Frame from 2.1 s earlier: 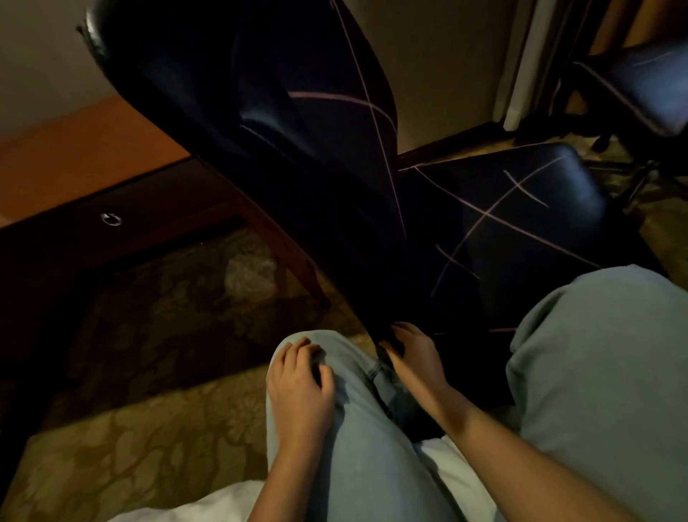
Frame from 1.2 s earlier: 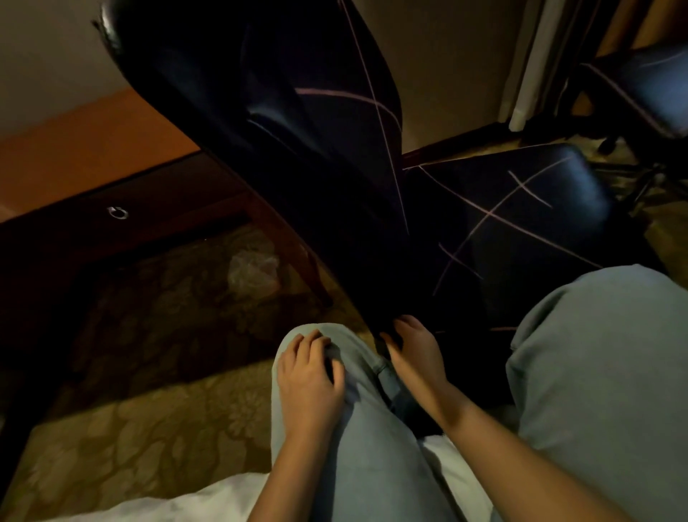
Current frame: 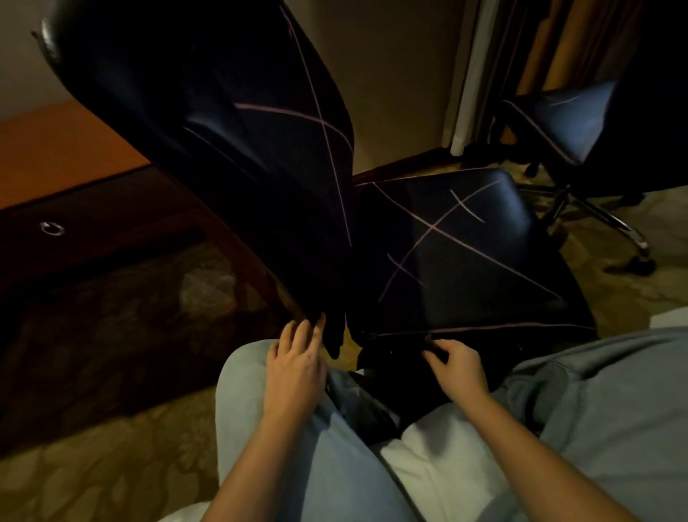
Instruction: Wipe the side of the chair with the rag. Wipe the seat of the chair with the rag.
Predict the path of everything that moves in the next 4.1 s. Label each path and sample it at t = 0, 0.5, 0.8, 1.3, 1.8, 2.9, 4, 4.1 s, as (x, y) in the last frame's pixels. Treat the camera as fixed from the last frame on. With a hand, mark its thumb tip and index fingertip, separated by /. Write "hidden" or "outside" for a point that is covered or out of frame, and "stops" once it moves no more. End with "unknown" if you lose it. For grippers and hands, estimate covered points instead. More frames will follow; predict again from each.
dark rag: (436, 354) (444, 352) (447, 355) (550, 372) (534, 385) (522, 390) (515, 383) (506, 379)
left hand: (320, 368)/(316, 324) (322, 341)/(304, 298) (363, 357)/(357, 322) (432, 371)/(431, 338) (436, 374)/(436, 347) (429, 381)/(429, 366) (430, 385)/(430, 372) (430, 387)/(429, 376)
right hand: (426, 352)/(428, 343) (432, 353)/(435, 347) (437, 353)/(440, 344) (539, 370)/(555, 363) (521, 381)/(537, 383) (514, 394)/(520, 383) (508, 384)/(512, 378) (500, 379)/(504, 372)

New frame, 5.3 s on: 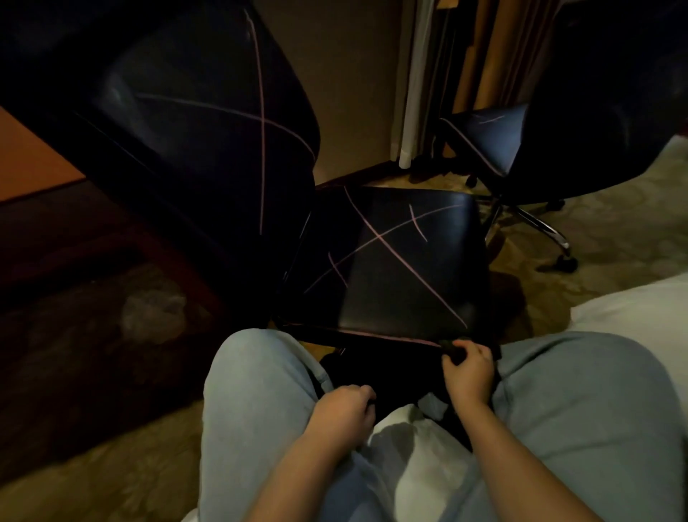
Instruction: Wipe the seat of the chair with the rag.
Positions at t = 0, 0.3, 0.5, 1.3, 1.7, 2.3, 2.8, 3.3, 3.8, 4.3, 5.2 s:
dark rag: (457, 354) (485, 363) (491, 363) (495, 361) (445, 352) (485, 353) (453, 350) (456, 346) (468, 351) (435, 341) (432, 334)
left hand: (372, 399)/(372, 389) (368, 397)/(368, 385) (370, 396)/(370, 384) (369, 395)/(370, 383) (356, 401)/(356, 389) (374, 400)/(374, 387) (358, 404)/(358, 395) (362, 405)/(362, 395) (351, 406)/(352, 394) (342, 407)/(343, 396) (342, 407)/(343, 396)
right hand: (448, 358)/(455, 347) (476, 367)/(483, 358) (481, 364)/(488, 357) (487, 361)/(494, 355) (434, 352)/(435, 345) (476, 352)/(484, 343) (448, 352)/(449, 342) (448, 347)/(453, 337) (464, 354)/(465, 343) (430, 350)/(435, 332) (429, 345)/(428, 326)

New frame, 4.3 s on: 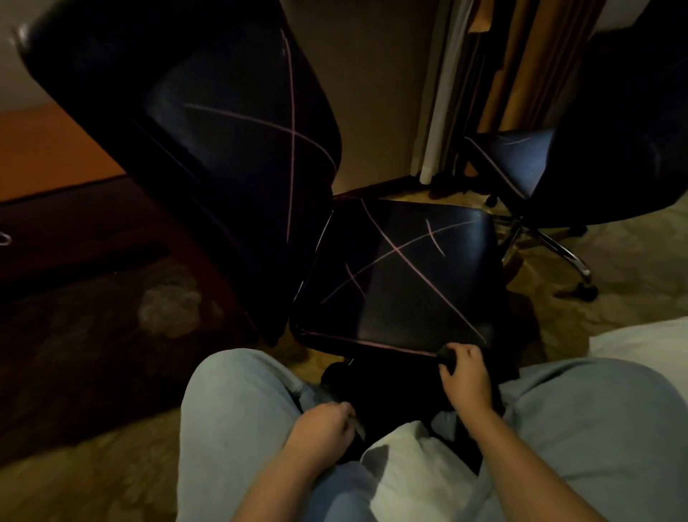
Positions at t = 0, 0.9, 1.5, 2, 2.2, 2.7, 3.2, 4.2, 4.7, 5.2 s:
dark rag: (448, 358) (446, 351) (496, 365) (463, 359) (478, 368) (456, 358) (490, 372) (490, 362) (485, 368) (486, 371)
right hand: (443, 367)/(449, 349) (442, 362)/(442, 343) (493, 372)/(502, 356) (462, 372)/(458, 344) (483, 383)/(476, 353) (455, 370)/(457, 349) (487, 385)/(493, 372) (493, 375)/(506, 356) (482, 386)/(493, 369) (485, 384)/(489, 369)

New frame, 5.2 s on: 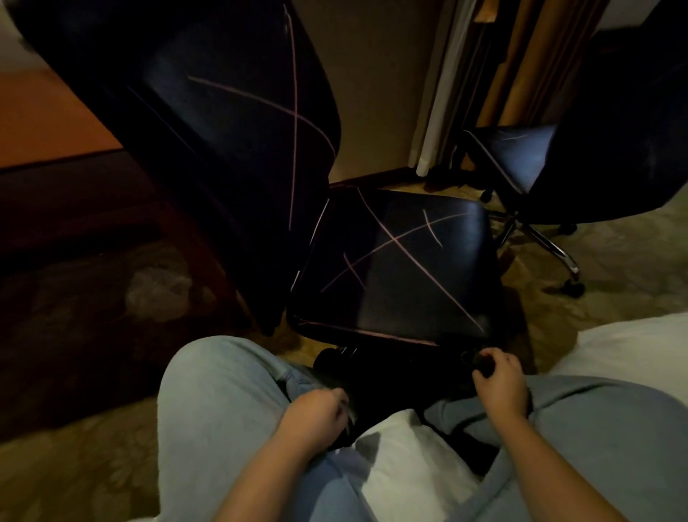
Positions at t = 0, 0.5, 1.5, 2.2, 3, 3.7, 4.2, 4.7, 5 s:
dark rag: (479, 362) (475, 359) (481, 337) (490, 334) (478, 333) (466, 336) (440, 333) (469, 339) (450, 334)
left hand: (346, 402)/(344, 393) (351, 399)/(348, 390) (349, 401)/(348, 394) (355, 393)/(355, 384) stops
right hand: (478, 375)/(483, 360) (477, 370)/(476, 353) (480, 344)/(479, 330) (490, 338)/(489, 327) (483, 340)/(484, 332) (469, 343)/(471, 336) (444, 336)/(440, 329) (472, 347)/(474, 337) (452, 339)/(453, 330)

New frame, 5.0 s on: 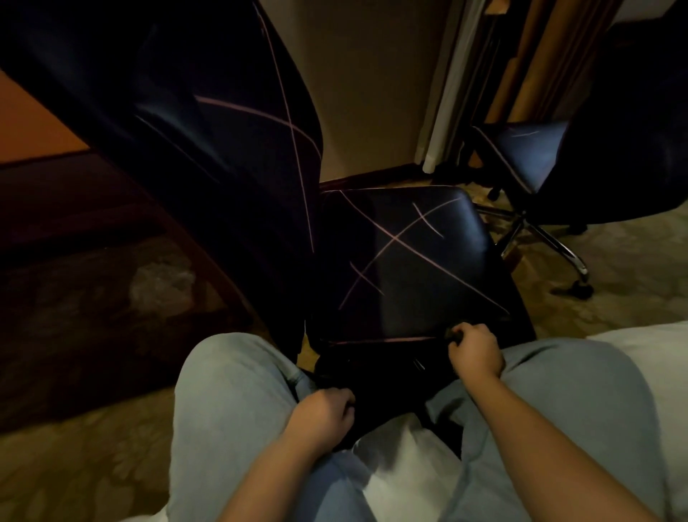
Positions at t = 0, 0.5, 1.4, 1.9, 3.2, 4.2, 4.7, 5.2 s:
dark rag: (454, 338) (465, 341) (459, 339) (419, 340) (457, 344) (459, 343) (415, 337) (463, 322)
left hand: (352, 400)/(353, 391) (350, 401)/(351, 391) (350, 402)/(351, 391) (346, 404)/(347, 394) (349, 402)/(350, 393) (352, 401)/(352, 392) (345, 405)/(343, 399) (352, 401)/(352, 392)
right hand: (455, 343)/(457, 333) (467, 350)/(467, 338) (462, 349)/(460, 336) (419, 347)/(414, 339) (457, 352)/(460, 342) (461, 351)/(463, 343) (411, 344)/(412, 327) (466, 328)/(473, 316)

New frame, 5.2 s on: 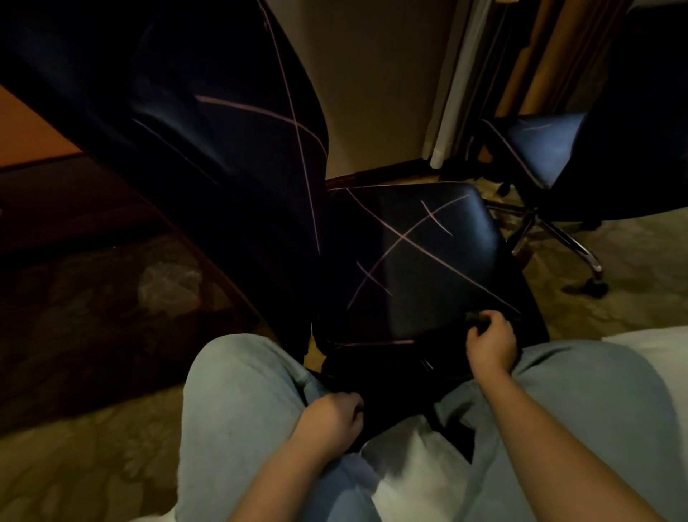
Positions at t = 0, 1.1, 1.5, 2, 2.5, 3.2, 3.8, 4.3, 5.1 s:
dark rag: (474, 324) (438, 318) (443, 316) (482, 312) (462, 311) (437, 313) (476, 317) (435, 322) (401, 337)
left hand: (360, 406)/(360, 395) (365, 401)/(365, 387) (359, 401)/(358, 391) (368, 397)/(368, 381) (364, 401)/(366, 390) (363, 403)/(363, 389) (369, 399)/(370, 385) (354, 403)/(356, 388) (351, 405)/(352, 390)
right hand: (476, 330)/(484, 318) (438, 324)/(434, 307) (449, 322)/(442, 307) (493, 308)/(491, 300) (471, 312)/(469, 298) (418, 319)/(409, 300) (484, 323)/(494, 306) (424, 335)/(412, 316) (390, 347)/(388, 330)

